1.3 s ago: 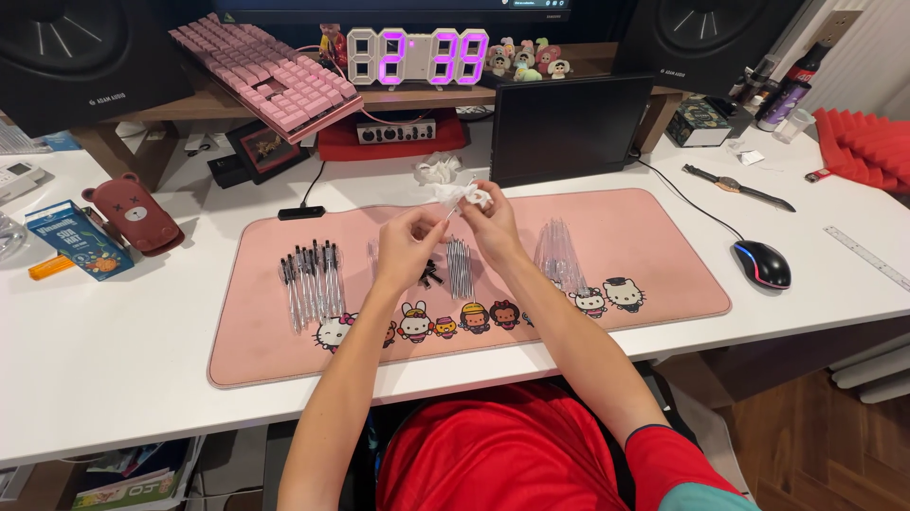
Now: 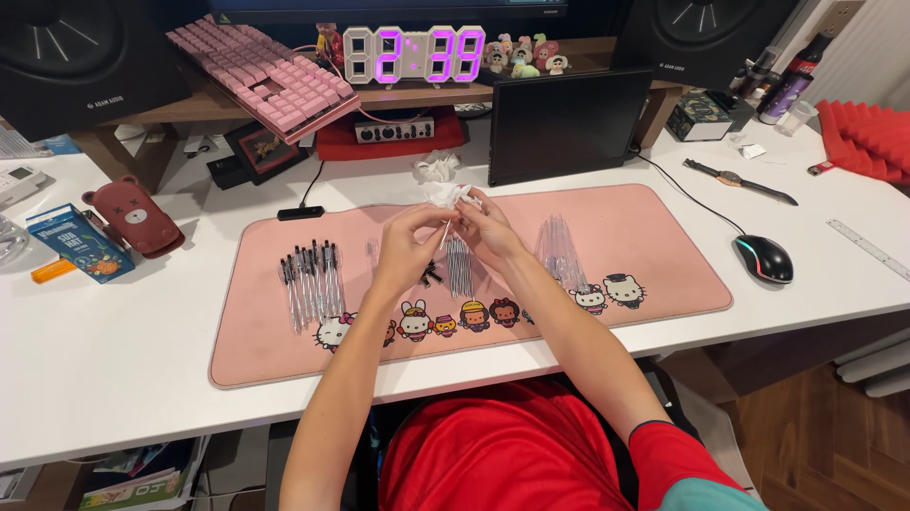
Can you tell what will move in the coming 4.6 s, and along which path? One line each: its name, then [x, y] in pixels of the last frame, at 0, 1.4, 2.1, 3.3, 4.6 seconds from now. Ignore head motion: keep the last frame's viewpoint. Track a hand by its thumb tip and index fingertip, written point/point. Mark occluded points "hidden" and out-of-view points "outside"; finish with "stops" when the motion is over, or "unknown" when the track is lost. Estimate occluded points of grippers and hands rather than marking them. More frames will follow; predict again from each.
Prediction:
crumpled white tissue: [452, 196] [453, 198] [453, 208] [495, 187] [492, 186]
thin white pen refill: [446, 229] [434, 228] [440, 240] [448, 204] [457, 210]
left hand: [449, 226]/[461, 214] [440, 207]/[441, 219] [452, 224]/[447, 232] [446, 228]/[447, 230] [451, 234]/[451, 235]
right hand: [457, 203]/[460, 189] [449, 208]/[457, 180] [445, 211]/[452, 193] [486, 183]/[499, 178] [486, 183]/[496, 177]

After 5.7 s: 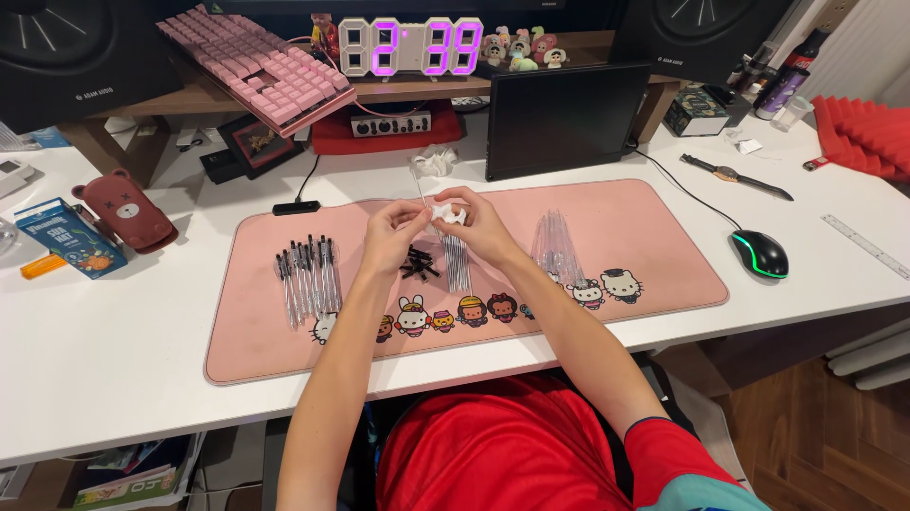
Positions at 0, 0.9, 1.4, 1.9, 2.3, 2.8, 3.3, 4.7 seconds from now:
crumpled white tissue: [448, 213] [443, 214] [446, 187] [400, 185] stops
thin white pen refill: [421, 194] [412, 208] [371, 193] [411, 223] [421, 246] [470, 201] stops
clear plastic pen barrel: hidden hidden hidden hidden hidden hidden [355, 216] [421, 246]
left hand: [435, 211]/[430, 208] [396, 188]/[397, 197] [353, 180]/[360, 192] [403, 191]/[400, 193] [437, 215]/[437, 219] [362, 229]/[353, 239] [361, 222]/[355, 231] [438, 229]/[439, 233]
right hand: [434, 221]/[434, 191] [438, 223]/[436, 193] [440, 196]/[451, 181] [421, 187]/[417, 184] [426, 200]/[421, 201] [491, 161]/[485, 174] [480, 169]/[471, 170] [494, 163]/[499, 162]

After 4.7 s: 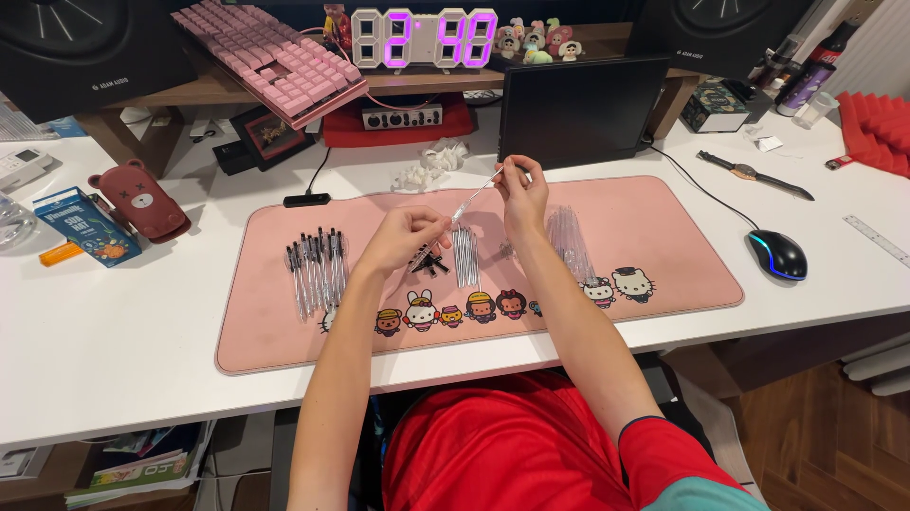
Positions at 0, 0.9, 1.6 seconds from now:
thin white pen refill: [476, 194] [444, 206] [421, 230]
left hand: [450, 224]/[452, 228] [439, 215]/[439, 218] [435, 207]/[435, 207]
right hand: [508, 158]/[513, 157] [456, 181]/[459, 177] [454, 182]/[445, 179]

